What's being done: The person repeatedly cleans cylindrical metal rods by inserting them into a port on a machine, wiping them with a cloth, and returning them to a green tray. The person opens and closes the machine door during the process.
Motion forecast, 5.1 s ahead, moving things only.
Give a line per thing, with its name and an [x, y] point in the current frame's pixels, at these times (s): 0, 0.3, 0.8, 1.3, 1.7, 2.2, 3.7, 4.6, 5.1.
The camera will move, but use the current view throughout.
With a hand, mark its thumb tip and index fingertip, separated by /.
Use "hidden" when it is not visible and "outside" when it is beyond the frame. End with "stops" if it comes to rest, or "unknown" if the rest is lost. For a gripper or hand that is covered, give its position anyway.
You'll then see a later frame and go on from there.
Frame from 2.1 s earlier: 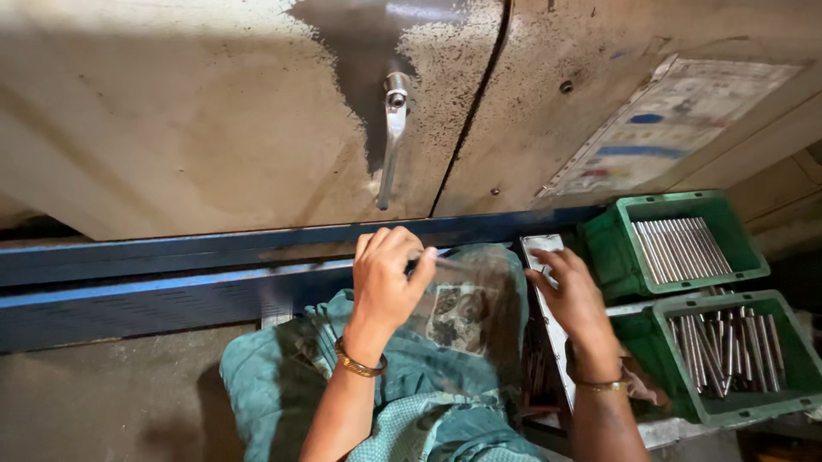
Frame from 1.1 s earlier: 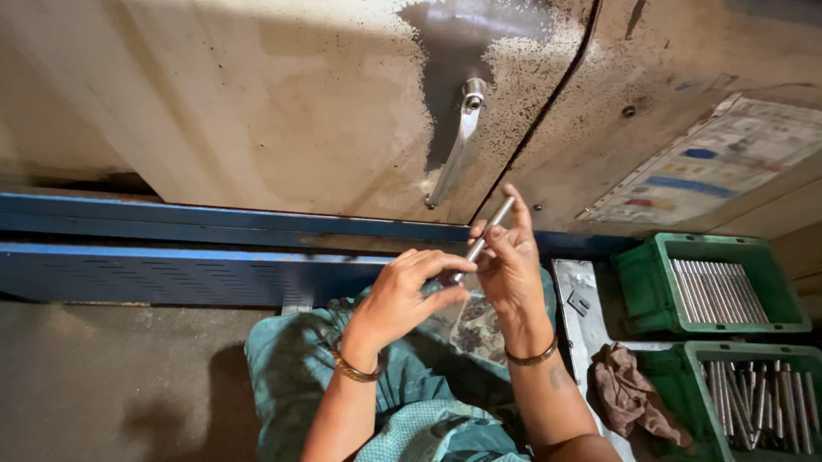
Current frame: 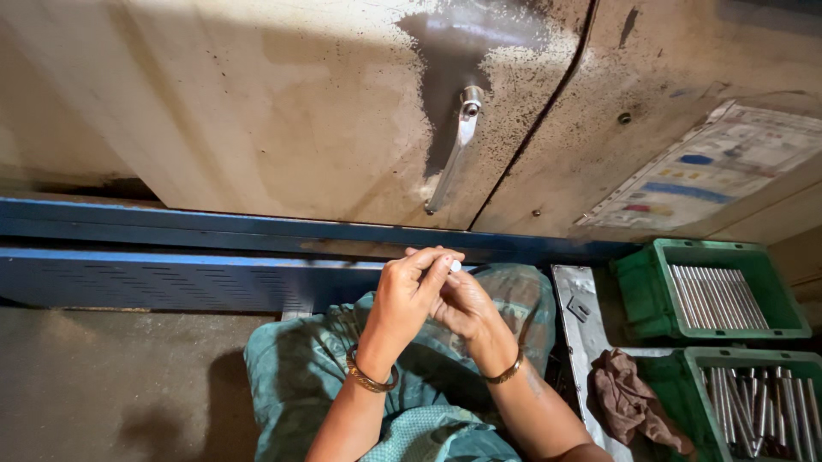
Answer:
steel rod: [451, 264] [440, 248] [461, 237] [441, 257] [431, 277] [423, 320] [418, 151] [524, 122] [564, 88]
left hand: [449, 258]/[456, 255] [427, 260]/[435, 254] [410, 246]/[418, 228] [421, 260]/[433, 250] [408, 285]/[422, 265] [398, 325]/[408, 302] [393, 162]/[397, 140] [444, 130]/[443, 102] [453, 139]/[475, 120]
right hand: [444, 256]/[423, 253] [463, 245]/[452, 225] [487, 242]/[518, 211] [447, 269]/[471, 249] [448, 292]/[476, 288] [441, 336]/[442, 305] [412, 157]/[401, 137] [495, 118]/[474, 117] [598, 66]/[578, 80]

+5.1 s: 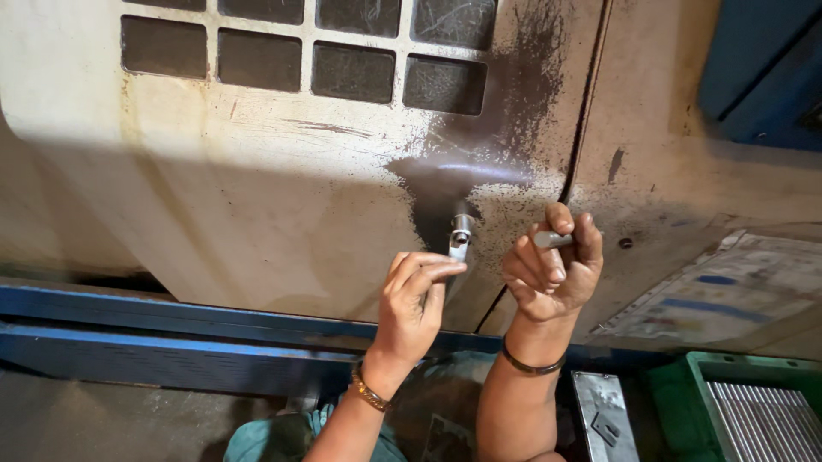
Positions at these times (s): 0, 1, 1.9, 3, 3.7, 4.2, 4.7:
steel rod: [554, 239] [573, 248] [555, 246] [563, 242] [578, 249] [590, 247] [593, 254]
left hand: [437, 280]/[458, 266] [455, 252]/[495, 217] [459, 255]/[483, 224] [457, 257]/[492, 233] [460, 257]/[493, 255] [462, 262]/[488, 265] [457, 261]/[476, 268]
right hand: [590, 216]/[567, 235] [570, 216]/[570, 200] [552, 215]/[530, 225] [561, 213]/[539, 221] [578, 216]/[585, 202] [588, 209]/[585, 202] [584, 210]/[573, 209]

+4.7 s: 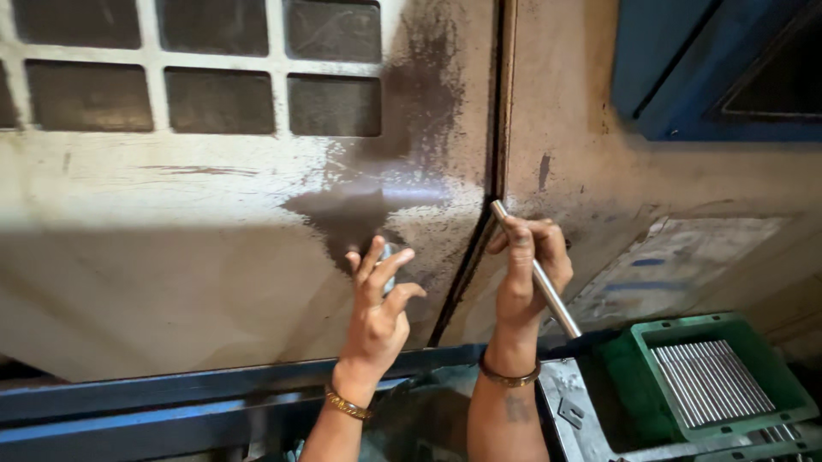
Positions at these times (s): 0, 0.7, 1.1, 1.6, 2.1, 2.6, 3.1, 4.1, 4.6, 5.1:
right hand: [520, 224]/[509, 222] [508, 216]/[497, 219] [512, 222]/[498, 221] [517, 223]/[500, 225] [512, 215]/[498, 216] [504, 218]/[494, 216] [515, 215]/[504, 216] [505, 216]/[495, 215] [510, 223]/[497, 222] [508, 216]/[495, 216]

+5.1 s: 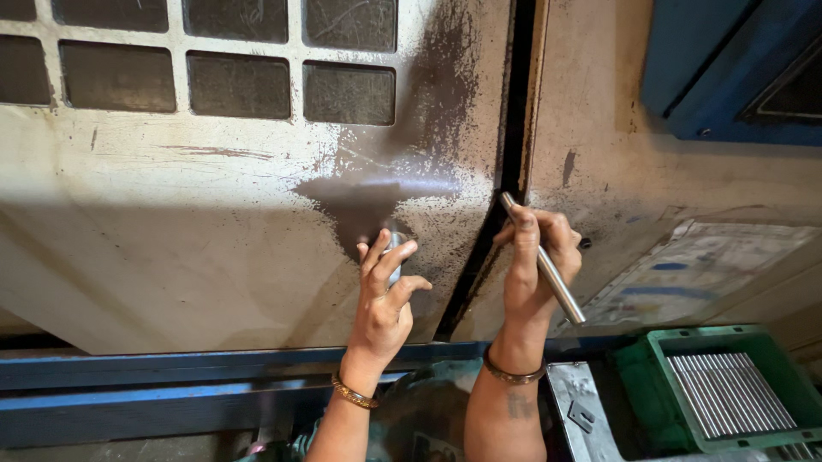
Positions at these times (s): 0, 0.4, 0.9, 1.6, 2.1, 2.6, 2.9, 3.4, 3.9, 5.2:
steel rod: [542, 258] [531, 255] [533, 256] [539, 253] [535, 255] [541, 255] [545, 257] [546, 272] [476, 312] [408, 335]
left hand: [403, 281]/[423, 289] [401, 282]/[423, 289] [402, 282]/[422, 290] [404, 281]/[422, 289] [404, 280]/[423, 289] [402, 283]/[422, 289] [402, 283]/[422, 289] [401, 286]/[421, 284] [419, 331]/[400, 303] [371, 333]/[365, 318]
right hand: [524, 209]/[511, 209] [510, 209]/[501, 208] [510, 211]/[502, 208] [523, 210]/[516, 208] [514, 208]/[508, 206] [521, 212]/[511, 209] [521, 215]/[511, 214] [514, 236]/[497, 237] [424, 315]/[437, 320] [465, 336]/[447, 328]

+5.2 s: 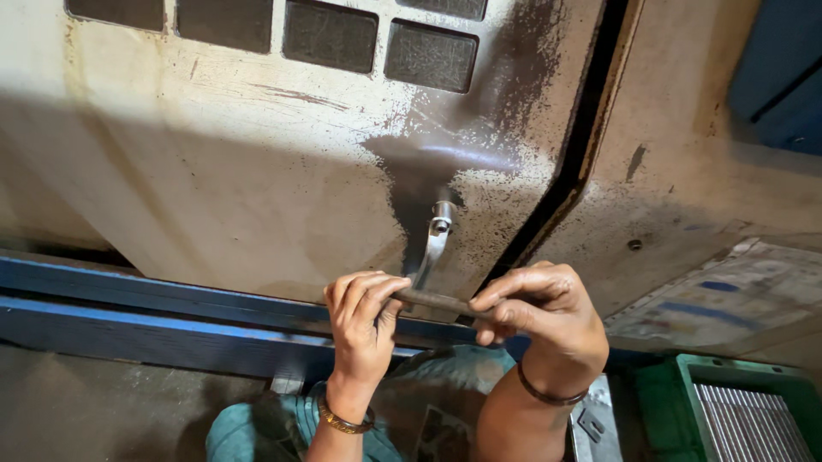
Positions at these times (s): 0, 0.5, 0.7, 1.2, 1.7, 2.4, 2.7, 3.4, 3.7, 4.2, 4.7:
steel rod: [443, 303] [454, 287] [496, 292] [535, 298] [541, 295] [587, 227] [550, 212] [542, 216] stops
beige sliding machine door with window grid and handle: [285, 128] [285, 128] [285, 128] [285, 128] [285, 128] [285, 128] [275, 131] [253, 154] [251, 161] [251, 161] [251, 151]
left hand: [406, 296]/[404, 280] [417, 309]/[401, 291] [462, 339]/[444, 318] [502, 336]/[497, 303] [461, 333]/[498, 312] [441, 233]/[457, 200] [432, 242]/[466, 211] [422, 256]/[463, 220] [418, 261]/[463, 221] [421, 261]/[464, 221] [425, 258]/[465, 226]
right hand: [500, 312]/[483, 302] [547, 275]/[518, 254] [585, 260]/[561, 248] [574, 296]/[515, 294] [585, 282]/[521, 299] [571, 223]/[590, 189] [525, 200]/[552, 175] [521, 199]/[539, 175] stops

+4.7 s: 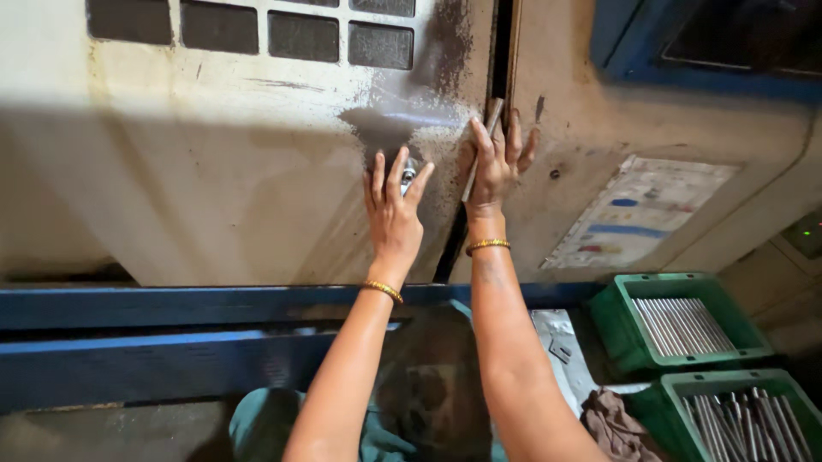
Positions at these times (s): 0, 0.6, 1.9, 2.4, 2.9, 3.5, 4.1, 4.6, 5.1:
steel rod: [482, 150] [493, 155] [498, 161] [506, 167] [471, 157] [344, 141] [313, 113] [305, 109] [305, 84]
beige sliding machine door with window grid and handle: [275, 114] [288, 101] [288, 102] [242, 102] [97, 90] outside stops
steel rod: hidden hidden hidden hidden hidden [294, 81] [313, 86] [317, 89] [332, 96]
left hand: [404, 200]/[431, 165] [409, 200]/[433, 171] [408, 204]/[435, 178] [368, 199]/[389, 174] [240, 200]/[254, 162] [167, 190]/[178, 162] [172, 188]/[181, 162] stops
right hand: [469, 137]/[476, 120] [479, 143]/[495, 122] [489, 153]/[500, 131] [497, 159]/[506, 138] [468, 154]/[455, 125] [344, 97]/[329, 93] [347, 66]/[332, 65] [351, 64]/[322, 76] [313, 63]/[333, 70]

